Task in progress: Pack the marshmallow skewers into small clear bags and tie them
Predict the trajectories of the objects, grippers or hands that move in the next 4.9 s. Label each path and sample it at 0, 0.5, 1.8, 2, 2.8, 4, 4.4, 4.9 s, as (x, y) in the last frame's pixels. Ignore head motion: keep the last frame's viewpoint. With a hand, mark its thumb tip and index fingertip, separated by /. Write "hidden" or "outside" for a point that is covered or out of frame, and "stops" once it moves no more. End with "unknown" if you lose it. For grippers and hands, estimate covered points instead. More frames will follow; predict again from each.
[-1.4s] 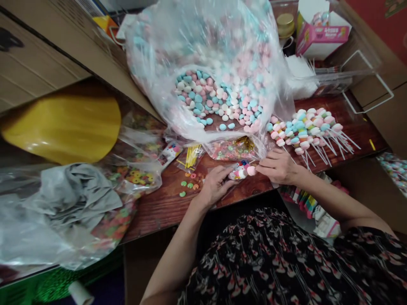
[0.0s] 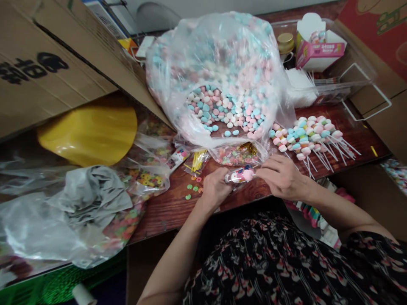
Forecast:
pink and white marshmallow skewer: (240, 176) (242, 182) (242, 189) (237, 200) (238, 204) (235, 183) (249, 172) (244, 175)
small clear printed bag: (236, 177) (240, 185) (243, 192) (234, 206) (236, 206) (234, 187) (248, 177) (243, 179)
gold twist tie: hidden hidden hidden hidden hidden hidden (258, 151) (251, 160)
left hand: (233, 180)/(231, 182) (249, 188)/(249, 183) (242, 175)/(240, 185) (249, 190)/(245, 198) (253, 200)/(251, 205) (241, 170)/(241, 174) (256, 160)/(256, 164) (247, 161)/(247, 164)
right hand: (264, 174)/(258, 178) (252, 171)/(241, 170) (247, 168)/(242, 170) (253, 190)/(244, 192) (253, 190)/(254, 193) (262, 145)/(265, 151) (261, 153)/(265, 158) (258, 165)/(252, 163)

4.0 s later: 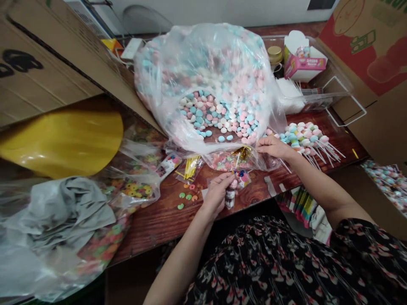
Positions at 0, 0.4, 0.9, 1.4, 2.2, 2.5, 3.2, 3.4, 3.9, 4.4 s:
pink and white marshmallow skewer: (231, 190) (245, 178) (240, 181) (233, 188) (236, 193) (238, 191) (230, 222) (230, 223) (223, 199) (214, 177)
small clear printed bag: (230, 194) (244, 184) (239, 186) (233, 192) (235, 196) (237, 195) (225, 224) (225, 224) (224, 196) (212, 173)
gold twist tie: hidden (253, 157) (246, 166) (245, 170) (237, 178) (242, 180) hidden hidden hidden (222, 198)
left hand: (237, 177)/(236, 180) (252, 166)/(252, 170) (243, 167)/(242, 170) (237, 174)/(237, 179) (238, 180)/(239, 187) (244, 182)/(243, 190) (242, 219)/(243, 217) (240, 227)/(241, 223) (229, 204)/(222, 207) (221, 172)/(225, 169)
right hand: (256, 151)/(259, 156) (256, 159)/(260, 164) (253, 171)/(248, 169) (256, 168)/(252, 170) (245, 180)/(245, 173) (246, 182)/(248, 185) (251, 218)/(242, 218) (248, 222)/(243, 221) (234, 203)/(236, 200) (225, 191)/(230, 199)

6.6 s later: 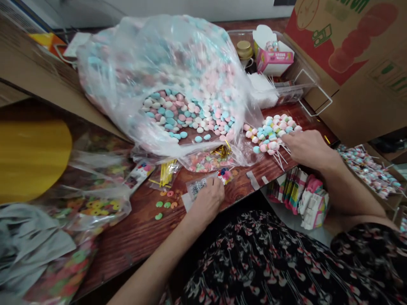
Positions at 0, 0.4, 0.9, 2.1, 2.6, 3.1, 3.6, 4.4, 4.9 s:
blue-tipped marshmallow skewer: (265, 147) (265, 147) (265, 147) (260, 156) (261, 158) (250, 169) (240, 180) (238, 183) (227, 181)
left hand: (215, 192)/(219, 188) (214, 191)/(217, 187) (212, 195)/(217, 191) (210, 188)/(212, 189) stops
right hand: (289, 145)/(285, 146) (265, 145)/(266, 148) (266, 147)/(267, 151) (274, 154)/(275, 160) (271, 154)/(273, 160) unknown

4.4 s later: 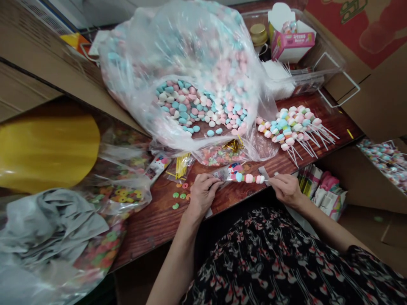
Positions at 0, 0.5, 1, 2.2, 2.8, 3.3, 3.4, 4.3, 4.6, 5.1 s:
blue-tipped marshmallow skewer: (251, 178) (240, 176) (241, 179) (240, 176) (236, 177) (233, 179) (232, 178) (229, 182) (225, 180) (227, 186)
small clear printed bag: (224, 175) (225, 175) (226, 176) (228, 175) (227, 177) (226, 179) (225, 179) (227, 181) (223, 182) (227, 186)
left hand: (221, 182)/(222, 182) (221, 183)/(223, 183) (222, 183)/(223, 183) (222, 183)/(225, 183) (225, 183)/(230, 172) (225, 184)/(226, 178) (222, 185)/(224, 180) (234, 185)/(233, 183) (224, 189)/(227, 182) (240, 191)/(236, 186)
right hand: (273, 182)/(268, 182) (262, 173)/(262, 175) (264, 180)/(260, 180) (262, 174)/(262, 177) (259, 177)/(255, 177) (254, 176)/(254, 175) (254, 175)/(254, 175) (240, 180)/(236, 180) (241, 172)/(241, 172) (240, 179)/(240, 181)

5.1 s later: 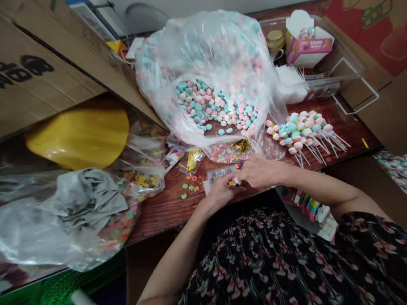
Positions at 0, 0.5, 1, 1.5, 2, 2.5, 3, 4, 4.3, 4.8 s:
blue-tipped marshmallow skewer: (233, 182) (234, 185) (231, 187) (230, 180) (218, 174) (225, 180) (231, 185) (226, 202) (235, 190) (227, 212)
small clear printed bag: (232, 182) (234, 184) (231, 187) (230, 180) (218, 177) (225, 181) (231, 188) (225, 203) (235, 191) (226, 213)
left hand: (244, 188)/(241, 183) (241, 191)/(236, 192) (246, 194)/(240, 192) (245, 182)/(242, 182) (218, 163)/(224, 167) (224, 170)/(231, 169) (227, 172)/(234, 176) (236, 187)/(232, 195) (243, 189)/(242, 192) (245, 198)/(241, 208)
right hand: (245, 177)/(245, 179) (247, 184)/(249, 185) (239, 180)/(241, 180) (243, 170)/(243, 172) (230, 157)/(226, 145) (235, 173)/(241, 172) (230, 172)/(233, 178) (238, 183)/(229, 185) (242, 182)/(244, 184) (247, 192)/(247, 197)

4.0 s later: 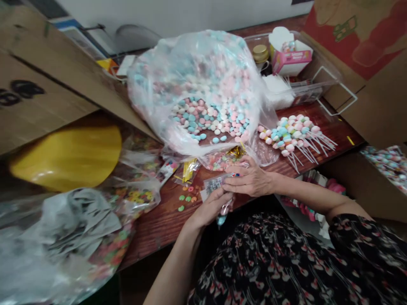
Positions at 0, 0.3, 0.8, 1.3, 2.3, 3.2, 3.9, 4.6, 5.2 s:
blue-tipped marshmallow skewer: (225, 209) (234, 197) (227, 220) (224, 209) (218, 189) (227, 173) (222, 180) (221, 195) (222, 197)
small clear printed bag: (225, 211) (233, 197) (226, 221) (223, 211) (218, 192) (227, 175) (222, 181) (221, 198) (222, 200)
gold twist tie: hidden hidden hidden hidden hidden (231, 145) (232, 164) (231, 170) (223, 181)
left hand: (234, 193)/(231, 202) (241, 195)/(241, 198) (244, 204)/(241, 214) (224, 195)/(224, 203) (217, 172)/(221, 174) (227, 153)/(226, 153) (229, 174)/(228, 174) (225, 181)/(227, 182) (225, 184)/(226, 190)
right hand: (236, 189)/(227, 192) (240, 188)/(242, 189) (246, 197)/(246, 202) (239, 152)/(234, 151) (235, 147)/(230, 149) (234, 139)/(227, 137) (233, 163)/(229, 165) (235, 168)/(232, 172) (230, 185)/(222, 176)

